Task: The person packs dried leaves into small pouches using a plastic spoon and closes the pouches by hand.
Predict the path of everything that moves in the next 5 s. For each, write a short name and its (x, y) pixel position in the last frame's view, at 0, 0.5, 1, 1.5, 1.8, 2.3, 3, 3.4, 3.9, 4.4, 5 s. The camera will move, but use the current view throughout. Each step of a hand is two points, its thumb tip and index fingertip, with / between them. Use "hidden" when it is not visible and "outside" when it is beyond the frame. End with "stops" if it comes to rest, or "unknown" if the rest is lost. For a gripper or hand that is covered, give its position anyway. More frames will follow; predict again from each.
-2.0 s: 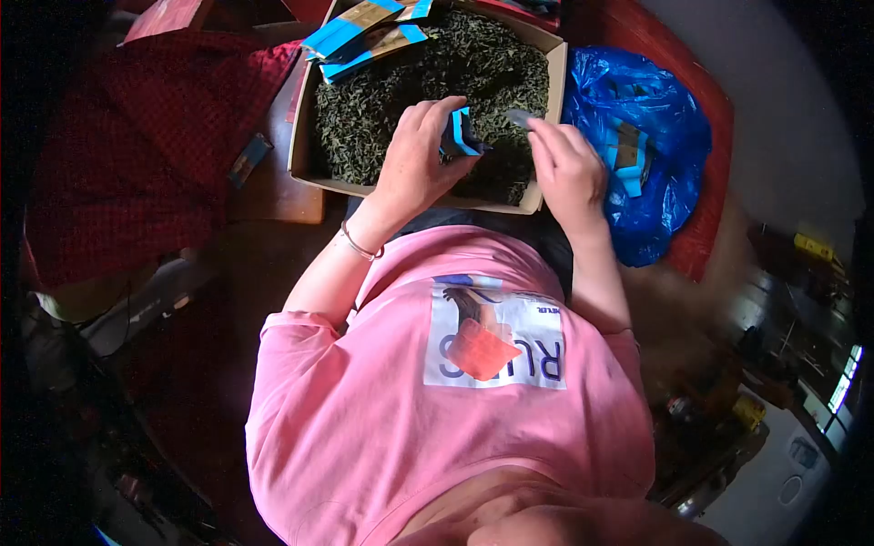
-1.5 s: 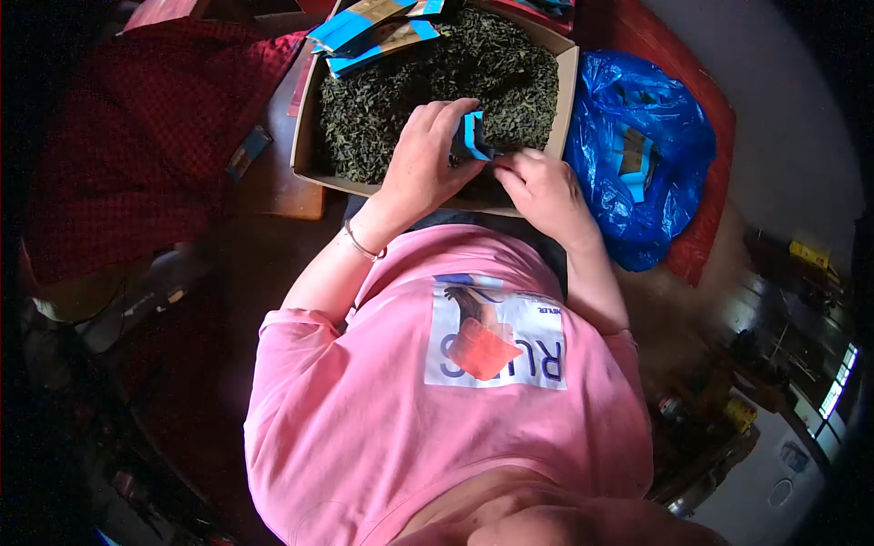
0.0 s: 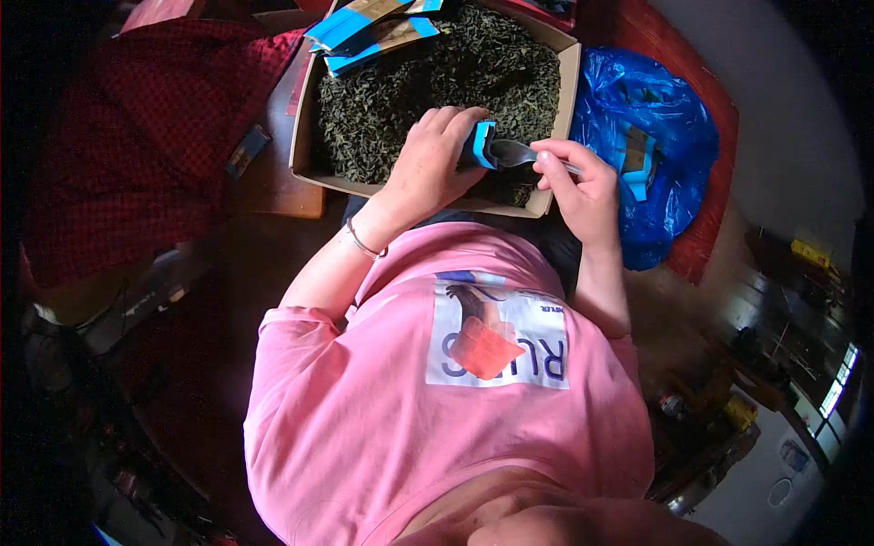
clear plastic spoon: (522, 156) (527, 161) (527, 163) (494, 170) (488, 171) (518, 177) (520, 158) (511, 161) stops
blue and gold pouch: (477, 145) (488, 161) (486, 161) (472, 149) (466, 140) (469, 141) (476, 149) (477, 147) (479, 151) stops
left hand: (480, 165)/(485, 114) (476, 178)/(491, 129) (474, 180)/(490, 132) (478, 169)/(480, 120) (483, 163)/(478, 113) (477, 162)/(476, 112) (478, 168)/(484, 121) (479, 169)/(483, 117) (482, 170)/(485, 124) stops
right hand: (541, 155)/(532, 143) (524, 160)/(516, 148) (525, 159)/(519, 145) (494, 179)/(498, 171) (493, 178)/(493, 168) (533, 167)/(522, 165) (533, 158)/(525, 149) (525, 162)/(520, 151) (518, 166)/(515, 157) stops

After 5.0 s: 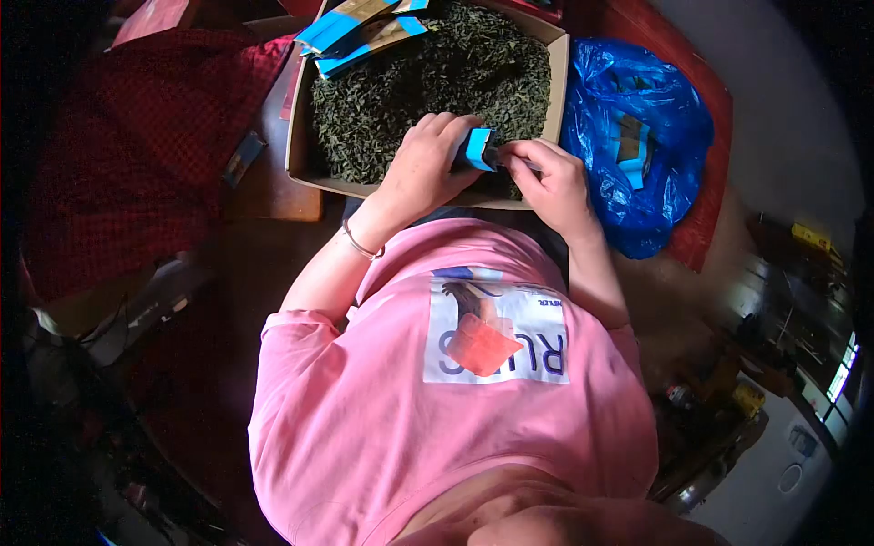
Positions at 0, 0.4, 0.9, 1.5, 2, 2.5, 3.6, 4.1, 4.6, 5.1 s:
clear plastic spoon: (501, 156) (489, 163) (532, 134) (515, 143) (521, 130) (493, 151) (534, 145) (554, 149) (602, 167) (589, 173)
blue and gold pouch: (474, 149) (463, 140) (461, 134) (461, 137) (457, 126) (441, 35) (462, 98) (499, 157) (497, 140) (496, 133)
left hand: (476, 169)/(480, 123) (469, 161)/(469, 108) (467, 155)/(460, 98) (465, 158)/(465, 103) (465, 150)/(464, 88) (453, 38)/(457, 20) (467, 106)/(482, 75) (467, 175)/(489, 143) (481, 168)/(488, 127) (490, 158)/(492, 114)
right hand: (512, 159)/(506, 148) (486, 170)/(490, 162) (561, 137)/(549, 127) (541, 151)/(535, 137) (545, 142)/(543, 132) (509, 165)/(513, 161) (554, 152)/(550, 143) (573, 160)/(571, 149) (617, 182)/(616, 166) (603, 182)/(605, 170)

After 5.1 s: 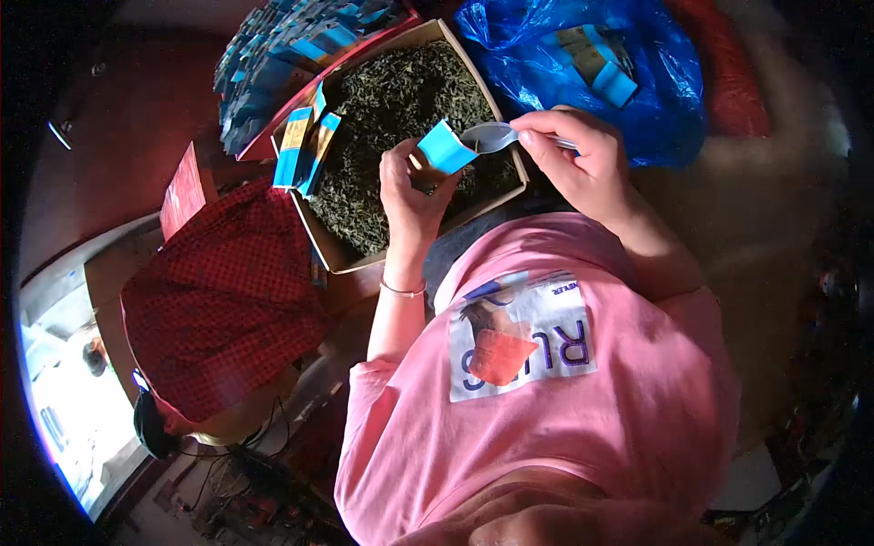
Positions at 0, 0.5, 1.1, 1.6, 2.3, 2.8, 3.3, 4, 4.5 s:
clear plastic spoon: (501, 136) (460, 164) (461, 155) (459, 161) (440, 132) (446, 167) (452, 180) (463, 146) hidden
blue and gold pouch: (440, 152) (426, 177) (406, 167) (409, 168) (408, 166) (404, 163) (407, 163) (435, 164) (441, 164)
left hand: (455, 172)/(421, 142) (471, 202)/(419, 140) (445, 186)/(396, 144) (446, 185)/(397, 145) (447, 178)/(397, 143) (441, 176)/(391, 141) (443, 175)/(392, 142) (465, 182)/(425, 141) (463, 179)/(432, 140)
right hand: (524, 133)/(515, 121) (476, 138)/(467, 146) (480, 159)/(478, 156) (465, 143)/(466, 147) (465, 129)/(455, 116) (461, 172)/(455, 160) (457, 172)/(456, 172) (466, 139)/(459, 142) (469, 153)/(469, 149)

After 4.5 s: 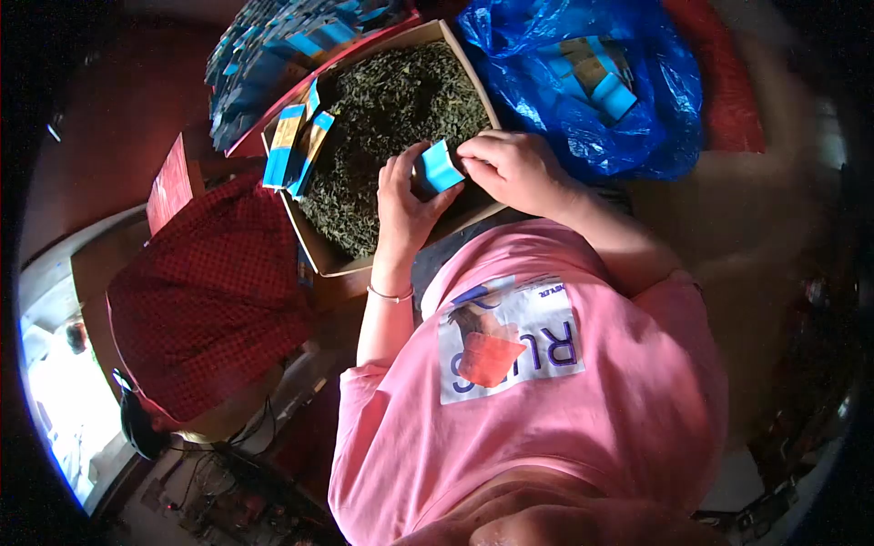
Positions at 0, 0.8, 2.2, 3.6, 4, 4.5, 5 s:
clear plastic spoon: hidden hidden hidden (449, 161) (449, 158) (426, 175) (422, 177)
blue and gold pouch: (436, 169) (452, 156) hidden hidden hidden hidden hidden
blue and gold pouch: hidden hidden hidden (380, 164) (395, 181) (415, 186) (417, 182)
left hand: (457, 185)/(427, 145) (456, 122)/(448, 83) (513, 120)/(509, 85) (355, 161)/(364, 149) (426, 186)/(367, 148) (433, 191)/(386, 144) (434, 188)/(385, 144)
right hand: (465, 161)/(465, 156) (473, 195)/(479, 190) (483, 189)/(467, 183) (489, 176)/(475, 166) (488, 172)/(473, 160) (461, 181)/(441, 174) (464, 183)/(435, 179)

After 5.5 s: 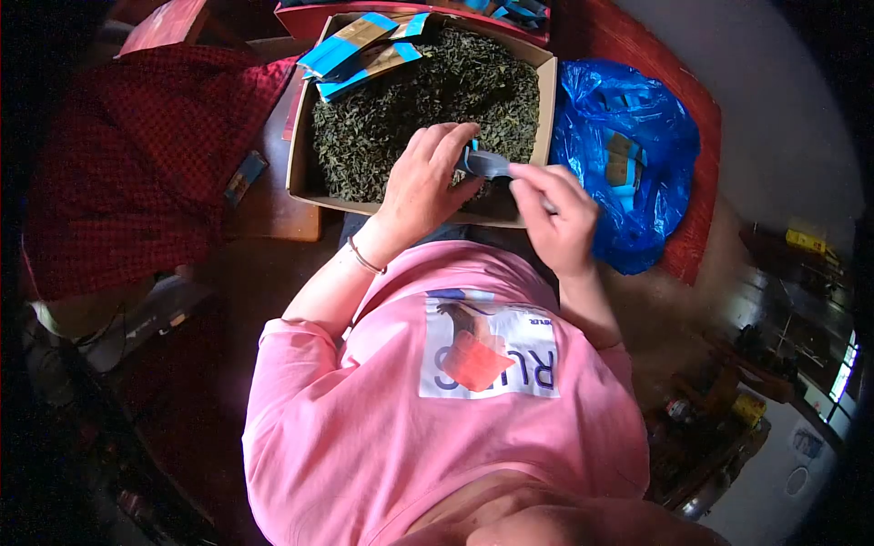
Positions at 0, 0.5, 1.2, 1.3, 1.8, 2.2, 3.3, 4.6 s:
clear plastic spoon: (497, 167) (465, 178) (519, 157) (507, 152) (489, 139) (502, 131) (496, 170) (496, 167)
blue and gold pouch: (468, 154) (447, 141) (455, 144) (455, 144) (451, 139) (444, 130) (452, 140) (457, 145)
left hand: (472, 179)/(474, 122) (454, 163)/(446, 110) (456, 169)/(456, 114) (454, 169)/(456, 115) (456, 165)/(451, 109) (453, 157)/(438, 102) (451, 168)/(447, 114) (452, 173)/(455, 117)
right hand: (517, 182)/(515, 169) (477, 186)/(472, 175) (548, 152)/(533, 147) (534, 155)/(523, 146) (507, 170)/(502, 153) (523, 152)/(520, 137) (521, 159)/(505, 158) (514, 157)/(502, 154)

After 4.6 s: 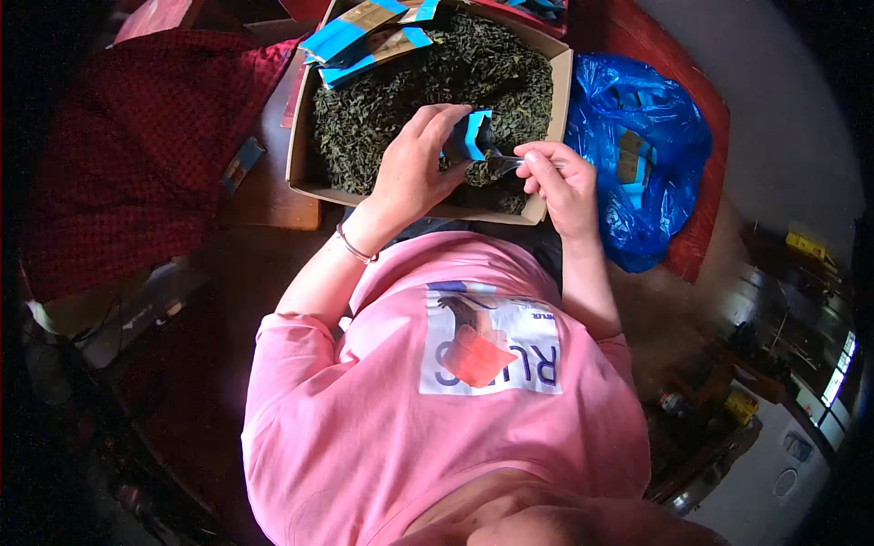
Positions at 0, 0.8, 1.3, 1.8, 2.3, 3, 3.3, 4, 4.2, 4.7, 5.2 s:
clear plastic spoon: (508, 162) (504, 164) (503, 167) (502, 169) (510, 163) (521, 154) (536, 147) (539, 139) (538, 138) (532, 135) (535, 126)
blue and gold pouch: (468, 138) (464, 140) (470, 141) (478, 141) (442, 120) (460, 127) (474, 138) (471, 136) stops
left hand: (462, 167)/(468, 109) (460, 165)/(464, 110) (457, 168)/(467, 115) (455, 175)/(466, 120) (457, 149)/(437, 93) (464, 156)/(452, 102) (469, 163)/(464, 109) stops
right hand: (528, 154)/(515, 149) (524, 157)/(514, 150) (520, 159)/(512, 154) (521, 162)/(513, 156) (490, 162)/(487, 152) (541, 148)/(530, 143) (564, 146)/(551, 139) (564, 149)/(553, 136) (561, 151)/(557, 138) stops

